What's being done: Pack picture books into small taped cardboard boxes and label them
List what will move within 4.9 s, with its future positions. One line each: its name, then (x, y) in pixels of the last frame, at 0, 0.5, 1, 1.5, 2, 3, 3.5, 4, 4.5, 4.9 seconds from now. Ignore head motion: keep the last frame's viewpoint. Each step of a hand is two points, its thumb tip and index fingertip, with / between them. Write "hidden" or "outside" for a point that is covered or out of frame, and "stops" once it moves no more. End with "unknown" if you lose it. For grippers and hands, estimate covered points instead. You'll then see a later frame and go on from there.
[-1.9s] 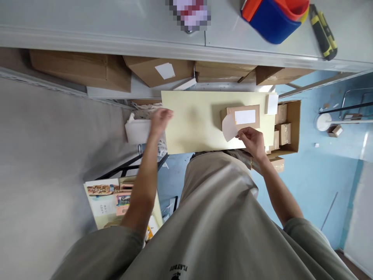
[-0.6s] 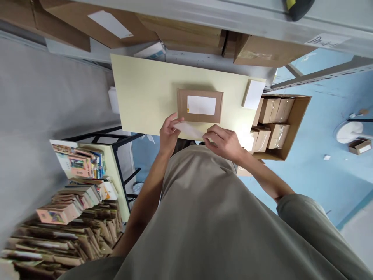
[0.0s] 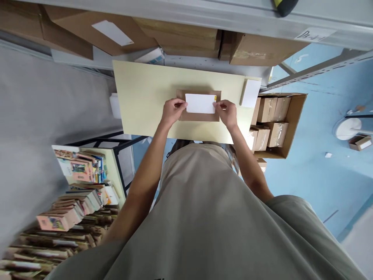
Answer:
white adhesive label: (201, 103) (201, 104) (201, 105) (201, 105) (201, 104) (199, 103) (198, 103) (201, 105) (218, 134) hidden
small taped cardboard box: (200, 107) (200, 107) (200, 107) (200, 107) (200, 107) (200, 107) (197, 103) (199, 106) (212, 135) (229, 139)
left hand: (187, 104)/(186, 105) (187, 106)/(187, 107) (187, 107)/(187, 108) (186, 107)/(187, 108) (186, 106)/(187, 108) (189, 103)/(184, 107) (201, 110)/(192, 96) (195, 128)/(183, 112) (201, 149)/(195, 135) (221, 148)/(217, 136)
right hand: (212, 99)/(215, 107) (210, 101)/(215, 108) (211, 103)/(215, 108) (212, 103)/(215, 107) (214, 103)/(214, 106) (193, 113)/(201, 96) (198, 114)/(198, 101) (211, 127)/(220, 114) (227, 160)/(235, 145) (253, 154)/(250, 146)

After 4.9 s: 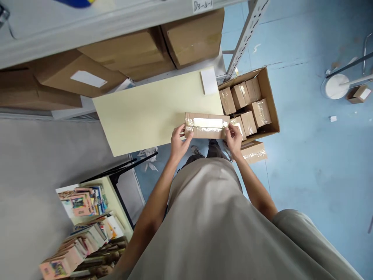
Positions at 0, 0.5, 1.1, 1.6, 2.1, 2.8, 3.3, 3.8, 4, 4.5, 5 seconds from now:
small taped cardboard box: (207, 126) (250, 104) (257, 85) stops
small pink picture book: (82, 204) (82, 204) (82, 204) (82, 204) (82, 204) (82, 204) (84, 206) (88, 203) (88, 204) (80, 208) (14, 204)
left hand: (192, 131)/(187, 123) (244, 102)/(243, 89) (239, 92)/(245, 86) (178, 123)/(176, 117) (107, 170)/(102, 165) (67, 223)/(68, 222) (75, 220)/(79, 219) (75, 218)/(78, 215) (73, 219)/(75, 216) (65, 227)/(63, 225) (10, 236)/(27, 224)
right hand: (226, 126)/(226, 123) (271, 107)/(270, 108) (256, 106)/(253, 107) (221, 92)/(220, 94) (120, 135)/(125, 131) (39, 205)/(58, 196) (78, 201)/(81, 195) (86, 195)/(85, 192) (86, 195)/(86, 192) (79, 201)/(76, 195) (11, 219)/(25, 203)

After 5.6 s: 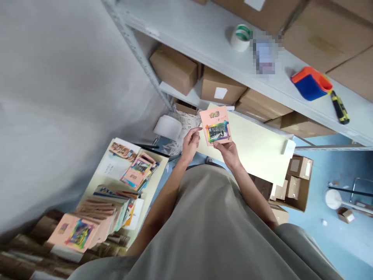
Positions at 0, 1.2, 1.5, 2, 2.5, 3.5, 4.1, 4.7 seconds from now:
small pink picture book: (216, 126) (256, 121) (259, 122) (257, 125) (250, 127) (249, 130) (248, 136) (247, 129)
left hand: (202, 131)/(202, 130) (245, 125)/(237, 120) (244, 130)/(237, 118) (250, 126)/(244, 128) (258, 134)/(250, 135) (253, 141)/(246, 137) (239, 134)/(234, 129) (253, 138)/(246, 136)
right hand: (213, 142)/(215, 140) (257, 135)/(252, 135) (260, 137)/(255, 136) (259, 140)/(254, 139) (246, 141)/(248, 132) (253, 142)/(245, 134) (263, 139)/(251, 142) (251, 137)/(245, 130)

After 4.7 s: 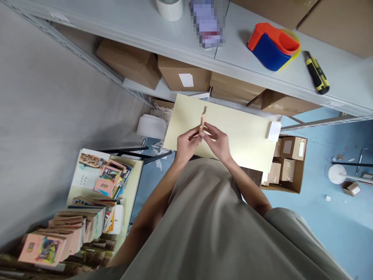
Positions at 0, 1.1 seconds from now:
right hand: (202, 132)/(201, 123) (206, 124)/(202, 120)

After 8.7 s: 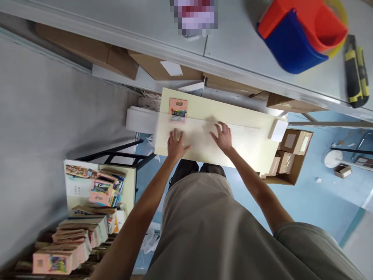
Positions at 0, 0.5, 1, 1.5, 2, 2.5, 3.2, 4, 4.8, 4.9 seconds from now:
small pink picture book: (178, 110) (180, 110) (186, 100) (230, 143) (227, 142) (228, 143) (229, 139) (230, 141) (223, 142) (220, 141)
white foam wrapping sheet: (207, 142) (208, 143) (200, 141) (202, 138) (202, 138) (203, 139) (196, 137) (196, 132) (187, 137) (186, 137)
left hand: (192, 145)/(183, 132) (176, 113)/(171, 107) (182, 104)/(177, 105) (227, 139)/(222, 140) (222, 141)/(220, 141) (221, 141)/(221, 142) (225, 146)/(222, 141) (234, 150)/(231, 143) (221, 151)/(220, 149) (217, 150)/(218, 150)
right hand: (211, 131)/(213, 125) (184, 122)/(183, 120) (197, 131)/(196, 132) (234, 142)/(233, 146) (241, 144)/(239, 144) (245, 144)/(245, 148) (232, 145)/(227, 142) (233, 132)/(237, 135) (227, 132)/(228, 129) (222, 127)/(226, 122)

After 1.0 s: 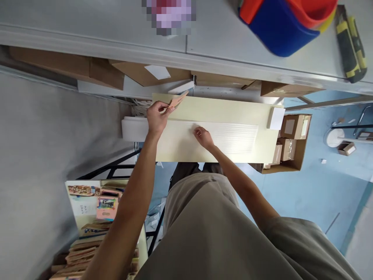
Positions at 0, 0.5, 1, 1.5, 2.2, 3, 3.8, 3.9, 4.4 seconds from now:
small pink picture book: (177, 101) (228, 138) (226, 138) (227, 138) (227, 135) (229, 136) (222, 138) (219, 137) (216, 138)
white foam wrapping sheet: (198, 141) (200, 138) (200, 138) (201, 138) (194, 137) (193, 132) (185, 139) (184, 139) (184, 136)
left hand: (173, 106)/(168, 108) (225, 135)/(221, 136) (220, 137)/(219, 137) (220, 137)/(219, 138) (225, 142)/(221, 137) (234, 144)/(230, 138) (221, 148)/(220, 146) (217, 148)/(218, 147) (213, 147)/(212, 153)
right hand: (193, 132)/(193, 132) (233, 137)/(233, 140) (240, 138)/(238, 138) (244, 137)/(244, 141) (231, 140)/(226, 138) (231, 127)/(235, 129) (224, 128)/(225, 124) (219, 123)/(221, 118) (215, 126)/(215, 120)

